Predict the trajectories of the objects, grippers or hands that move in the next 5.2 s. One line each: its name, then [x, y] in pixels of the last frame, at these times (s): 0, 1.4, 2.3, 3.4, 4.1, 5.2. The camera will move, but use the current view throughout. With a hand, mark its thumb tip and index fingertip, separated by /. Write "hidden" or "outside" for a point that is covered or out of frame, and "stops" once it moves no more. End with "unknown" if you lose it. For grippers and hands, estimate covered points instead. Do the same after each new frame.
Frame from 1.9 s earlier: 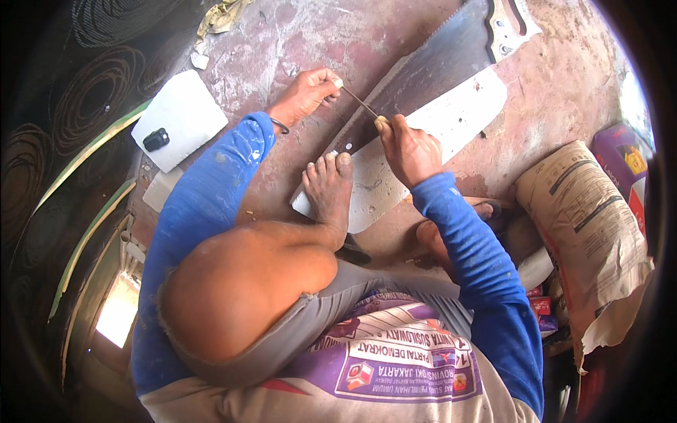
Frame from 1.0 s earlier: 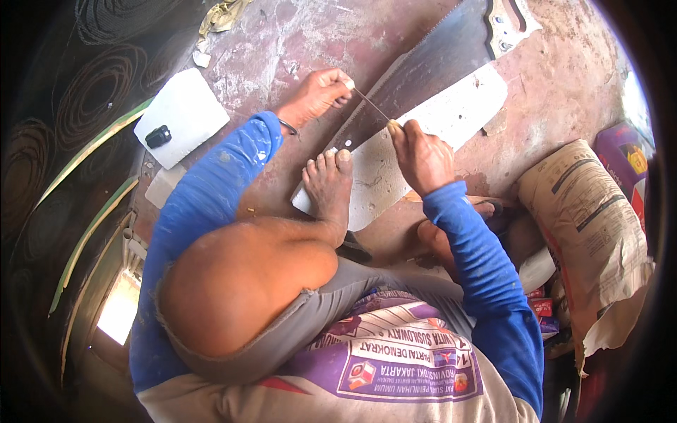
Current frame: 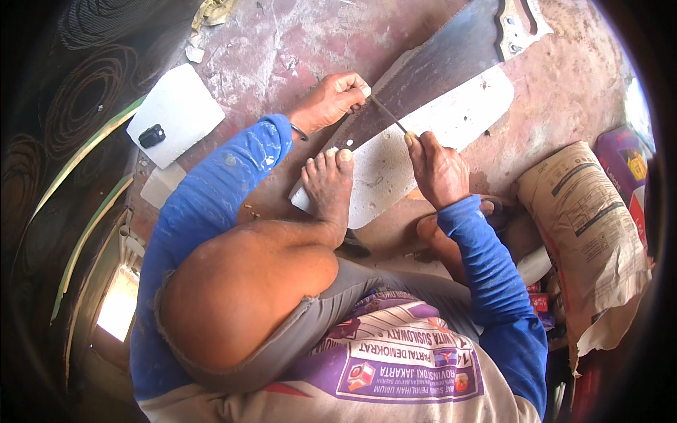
thin metal file with yellowish handle: [394, 118] [394, 118] [371, 97] [389, 111] [386, 109] [377, 97]
left hand: [368, 91]/[366, 96] [368, 91]/[368, 95] [350, 76]/[348, 78] [363, 85]/[363, 90] [359, 82]/[357, 87] [355, 77]/[354, 81]
right hand: [409, 141]/[423, 148] [410, 141]/[423, 146] [389, 119]/[403, 123] [408, 137]/[422, 142] [403, 132]/[418, 139] [396, 123]/[411, 128]

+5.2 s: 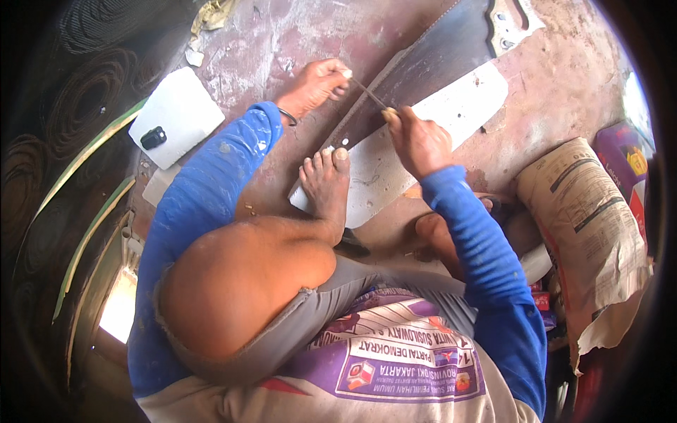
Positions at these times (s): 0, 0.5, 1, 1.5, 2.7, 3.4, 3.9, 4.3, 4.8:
thin metal file with yellowish handle: [372, 96] [390, 114] [385, 108] [363, 90] [397, 111] [363, 82] [394, 111] [383, 101] [374, 92]
left hand: [351, 77]/[350, 81] [365, 87]/[363, 91] [360, 83]/[358, 88] [341, 68]/[341, 73] [372, 85]/[371, 90] [343, 65]/[342, 70] [368, 84]/[366, 89] [355, 76]/[354, 81] [353, 70]/[352, 75]
right hand: [392, 122]/[406, 127] [406, 135]/[420, 142] [402, 133]/[415, 139] [382, 109]/[398, 117] [414, 137]/[428, 143] [385, 103]/[400, 111] [409, 132]/[423, 139] [399, 124]/[414, 133] [390, 113]/[406, 120]

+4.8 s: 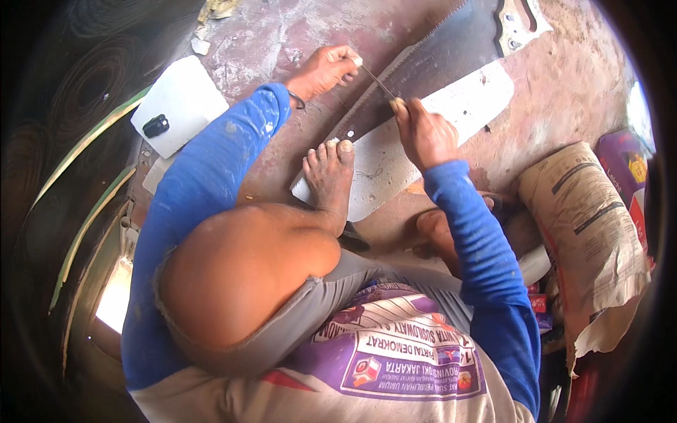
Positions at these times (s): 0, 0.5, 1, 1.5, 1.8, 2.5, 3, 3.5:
thin metal file with yellowish handle: [382, 86] [404, 117] [368, 144] [368, 148] [367, 149] [362, 145] [356, 136] [362, 147]
left hand: [362, 63]/[360, 68] [343, 106]/[346, 107] [337, 113]/[340, 117] [342, 122]/[344, 125] [344, 125]/[342, 130] [338, 120]/[338, 125] [334, 114]/[335, 119] [341, 124]/[341, 129]
right hand: [397, 107]/[413, 116] [416, 146]/[426, 150] [385, 170]/[390, 163] [386, 172]/[392, 167] [386, 173]/[393, 166] [377, 167]/[382, 157] [375, 158]/[385, 157] [381, 172]/[388, 165]

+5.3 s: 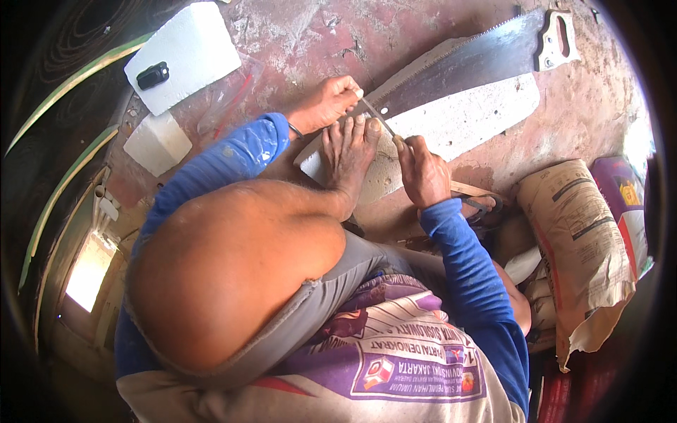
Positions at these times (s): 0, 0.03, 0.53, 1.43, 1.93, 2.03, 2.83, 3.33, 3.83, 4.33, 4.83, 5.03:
thin metal file with yellowish handle: [382, 122] [384, 123] [385, 128] [386, 123] [376, 107] [384, 120] [390, 127] [384, 112] [364, 102] [381, 126] [376, 114] [366, 104]
left hand: [360, 95]/[357, 100] [361, 96]/[358, 102] [359, 103]/[358, 108] [365, 98]/[360, 105] [354, 83]/[350, 91] [363, 91]/[359, 99] [368, 99]/[364, 107] [362, 85]/[357, 93] [346, 80]/[344, 85] [362, 99]/[360, 105] [357, 88]/[356, 92] [346, 80]/[345, 83]
right hand: [402, 147]/[410, 148] [402, 148]/[410, 148] [404, 153]/[412, 151] [405, 148]/[414, 149] [395, 132]/[404, 134] [402, 143]/[411, 144] [408, 151]/[417, 151] [401, 137]/[411, 141] [386, 126]/[397, 128] [402, 158]/[405, 145] [395, 143]/[398, 133] [386, 134]/[389, 123]

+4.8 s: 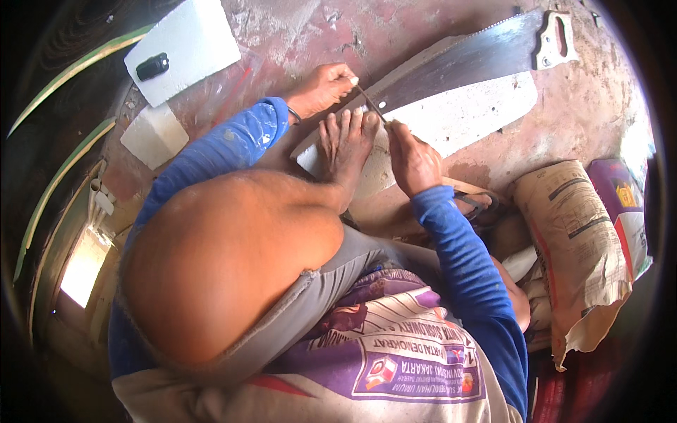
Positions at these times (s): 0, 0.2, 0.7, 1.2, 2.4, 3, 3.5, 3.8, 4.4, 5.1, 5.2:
thin metal file with yellowish handle: [376, 109] [366, 99] [372, 101] [384, 118] [367, 100] [375, 105] [386, 121] [372, 100] [390, 120] [387, 112] [391, 117]
left hand: [357, 83]/[356, 87] [346, 74]/[345, 78] [353, 79]/[350, 83] [364, 91]/[361, 97] [348, 76]/[346, 80] [354, 81]/[353, 85] [367, 94]/[364, 97] [355, 73]/[352, 80] [372, 93]/[368, 97] stops
right hand: [393, 138]/[396, 128] [385, 128]/[388, 118] [390, 134]/[393, 123] [403, 147]/[405, 136] [385, 127]/[394, 127] [390, 133]/[399, 134] [401, 147]/[409, 146] [389, 127]/[399, 128] [404, 145]/[412, 149] stops

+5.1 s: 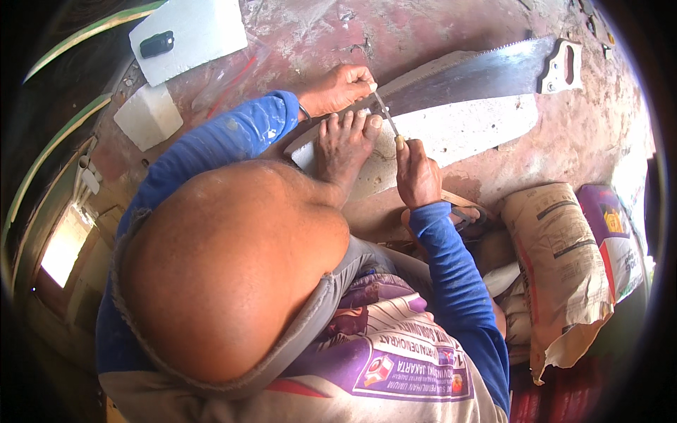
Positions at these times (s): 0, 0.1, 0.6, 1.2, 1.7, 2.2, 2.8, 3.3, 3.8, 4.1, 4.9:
thin metal file with yellowish handle: [388, 117] [391, 123] [382, 110] [390, 126] [383, 118] [370, 93] [375, 100] [389, 114] [391, 117] [377, 103] [391, 120]
left hand: [375, 88]/[371, 92] [377, 92]/[372, 97] [365, 81]/[362, 85] [376, 95]/[371, 101] [369, 88]/[366, 93] [358, 68]/[354, 71] [363, 74]/[360, 78] [374, 85]/[370, 89] [373, 88]/[371, 92] [360, 73]/[357, 77] [373, 88]/[370, 93]
right hand: [401, 144]/[407, 150] [402, 148]/[408, 154] [393, 137]/[403, 144] [400, 152]/[408, 160] [396, 144]/[404, 154] [384, 121]/[394, 129] [387, 129]/[398, 134] [403, 144]/[411, 141] [404, 145]/[411, 144] [394, 131]/[405, 133] [403, 146]/[412, 148]

